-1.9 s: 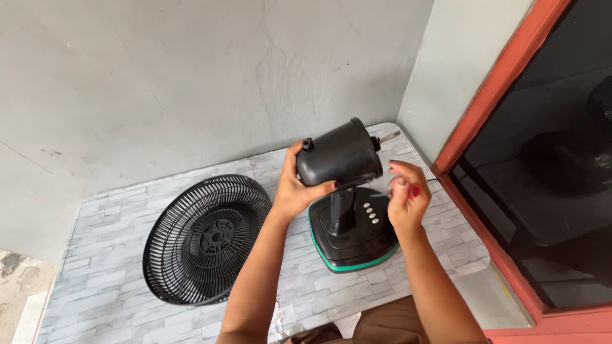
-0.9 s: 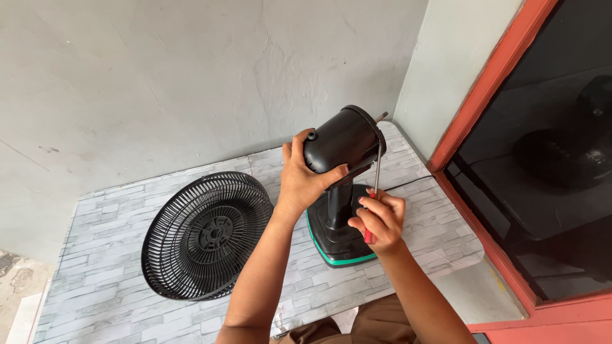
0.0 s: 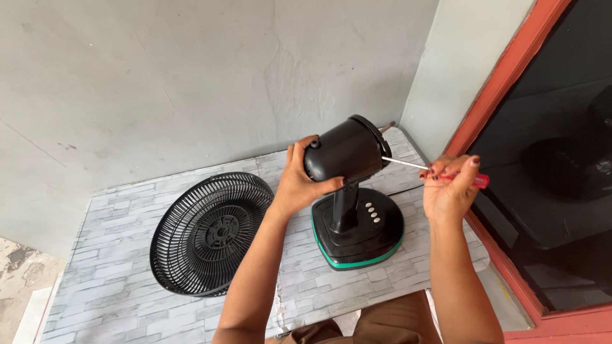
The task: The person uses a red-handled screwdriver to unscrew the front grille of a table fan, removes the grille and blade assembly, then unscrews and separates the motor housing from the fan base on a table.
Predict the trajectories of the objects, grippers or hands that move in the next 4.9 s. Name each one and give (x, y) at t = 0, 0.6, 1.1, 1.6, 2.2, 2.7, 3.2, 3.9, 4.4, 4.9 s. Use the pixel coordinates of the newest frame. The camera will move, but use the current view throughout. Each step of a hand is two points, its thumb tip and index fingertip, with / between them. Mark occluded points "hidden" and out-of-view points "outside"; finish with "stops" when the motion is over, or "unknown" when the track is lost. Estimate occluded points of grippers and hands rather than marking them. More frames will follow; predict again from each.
red-handled screwdriver: (440, 173) (422, 187) (380, 184) (431, 127) (451, 132) (401, 153) stops
black plastic motor cover: (342, 153) (342, 151) (340, 152) (340, 157) (341, 157) (343, 156) (343, 161) (341, 165) (341, 165) (341, 159)
left hand: (344, 183)/(316, 136) (344, 180)/(314, 134) (344, 180)/(318, 136) (343, 184)/(319, 139) (343, 187)/(318, 144) (345, 188)/(317, 143) (344, 198)/(313, 149) (344, 198)/(308, 158) (342, 202)/(308, 159) (344, 189)/(308, 152)
right hand: (479, 160)/(451, 175) (438, 194)/(421, 194) (357, 204)/(378, 203) (453, 96)/(439, 126) (500, 98)/(469, 128) (384, 152)/(387, 134) (384, 156)/(377, 148) (382, 154)/(377, 148) (381, 150)/(378, 146) (379, 148)/(377, 144)

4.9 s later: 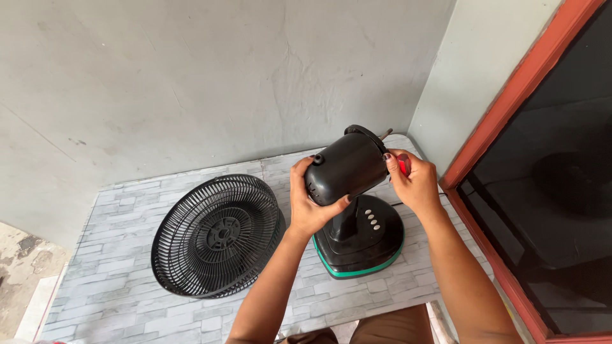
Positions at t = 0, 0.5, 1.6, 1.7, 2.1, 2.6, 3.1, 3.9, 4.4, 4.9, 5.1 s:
red-handled screwdriver: (404, 165) (406, 167) (402, 172) (403, 170) (402, 173) (410, 212) (315, 225) (382, 214) (395, 195) (368, 201) (367, 202)
black plastic motor cover: (345, 168) (348, 169) (331, 166) (331, 169) (299, 178) (271, 194) (230, 211) (228, 233) stops
left hand: (348, 197)/(313, 159) (349, 200)/(318, 160) (322, 190)/(308, 147) (320, 192)/(305, 153) (283, 193)/(274, 158) (254, 210)/(237, 181) (233, 226)/(200, 219) (301, 215)/(269, 192) (355, 203)/(317, 167) (322, 211)/(317, 189) (314, 218)/(306, 197)
right hand: (386, 157)/(383, 153) (389, 158)/(382, 155) (382, 162)/(383, 155) (384, 161)/(384, 155) (386, 162)/(385, 155) (392, 192)/(393, 195) (301, 220)/(300, 216) (367, 202)/(368, 197) (383, 190)/(381, 180) (353, 215)/(353, 195) (350, 216)/(351, 195)

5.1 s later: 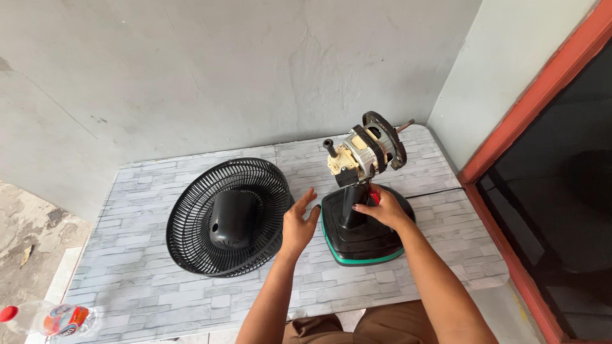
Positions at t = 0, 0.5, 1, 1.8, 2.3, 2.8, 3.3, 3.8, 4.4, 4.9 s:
red-handled screwdriver: (374, 196) (368, 199) (371, 199) (439, 195) (387, 195) (372, 196) (369, 197) (370, 194) (369, 189) (372, 184)
left hand: (318, 208)/(312, 187) (309, 206)/(301, 186) (328, 190)/(322, 171) (344, 173)/(335, 149) (336, 171)/(326, 144) (334, 168)/(320, 143) stops
right hand: (355, 208)/(358, 188) (345, 193)/(367, 194) (353, 199)/(367, 190) (455, 209)/(474, 200) (387, 208)/(403, 202) (374, 206)/(391, 199) (369, 207)/(382, 200) (374, 202)/(389, 201) (375, 203)/(384, 196) (391, 204)/(400, 192)

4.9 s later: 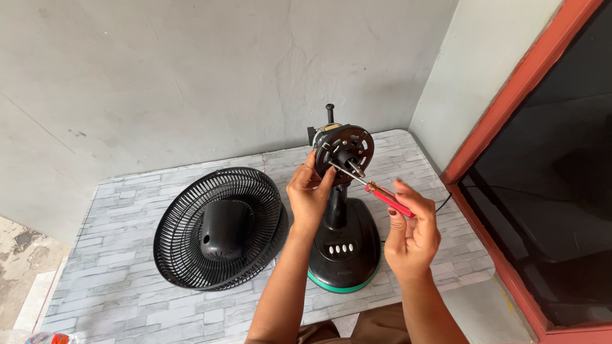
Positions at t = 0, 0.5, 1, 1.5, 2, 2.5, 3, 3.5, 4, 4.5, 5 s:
right hand: (393, 206)/(401, 195) (396, 208)/(413, 192) (394, 206)/(406, 195) (402, 207)/(412, 198) (392, 218)/(404, 210) (401, 217)/(411, 204) (404, 219)/(416, 204) (400, 221)/(412, 208) (401, 222)/(408, 211) (397, 221)/(410, 209) (406, 221)/(417, 207)

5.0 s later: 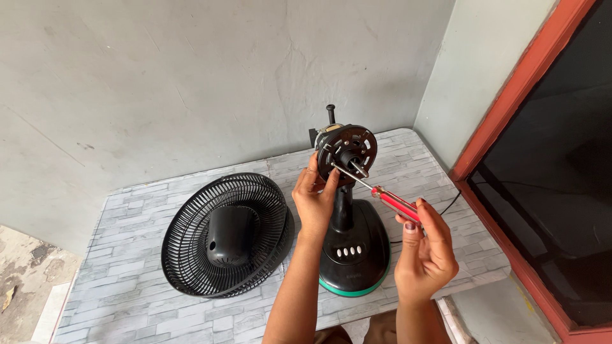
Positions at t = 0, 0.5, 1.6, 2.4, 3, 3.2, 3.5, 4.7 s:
left hand: (337, 172)/(319, 150) (336, 172)/(319, 150) (333, 174)/(330, 167) (333, 171)/(316, 171) (332, 171)/(313, 166) (333, 171)/(314, 165) (332, 171)/(315, 164) (333, 172)/(324, 165)

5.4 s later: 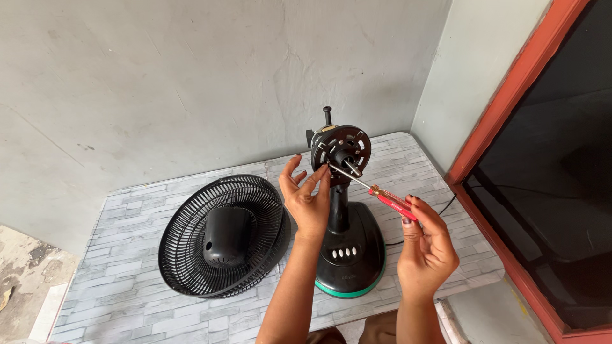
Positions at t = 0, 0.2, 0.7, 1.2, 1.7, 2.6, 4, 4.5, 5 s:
red-handled screwdriver: (375, 191) (374, 191) (375, 191) (375, 191) (373, 192) (374, 193) (353, 205) (332, 209) (336, 215)
small metal screw: (329, 164) (330, 165) (330, 166) (330, 166) (330, 165) (328, 167) (306, 182) (298, 199) (307, 214)
left hand: (329, 172)/(325, 165) (329, 172)/(325, 165) (329, 172)/(325, 166) (329, 172)/(325, 166) (329, 172)/(325, 166) (332, 171)/(324, 167) (310, 184)/(304, 184) (303, 201)/(300, 192) (302, 218)/(307, 212)
right hand: (406, 217)/(412, 207) (400, 219)/(409, 208) (407, 219)/(414, 206) (408, 218)/(413, 208) (400, 220)/(405, 214) (402, 220)/(403, 218) (383, 225)/(383, 218) (355, 220)/(353, 212) (357, 220)/(353, 213)

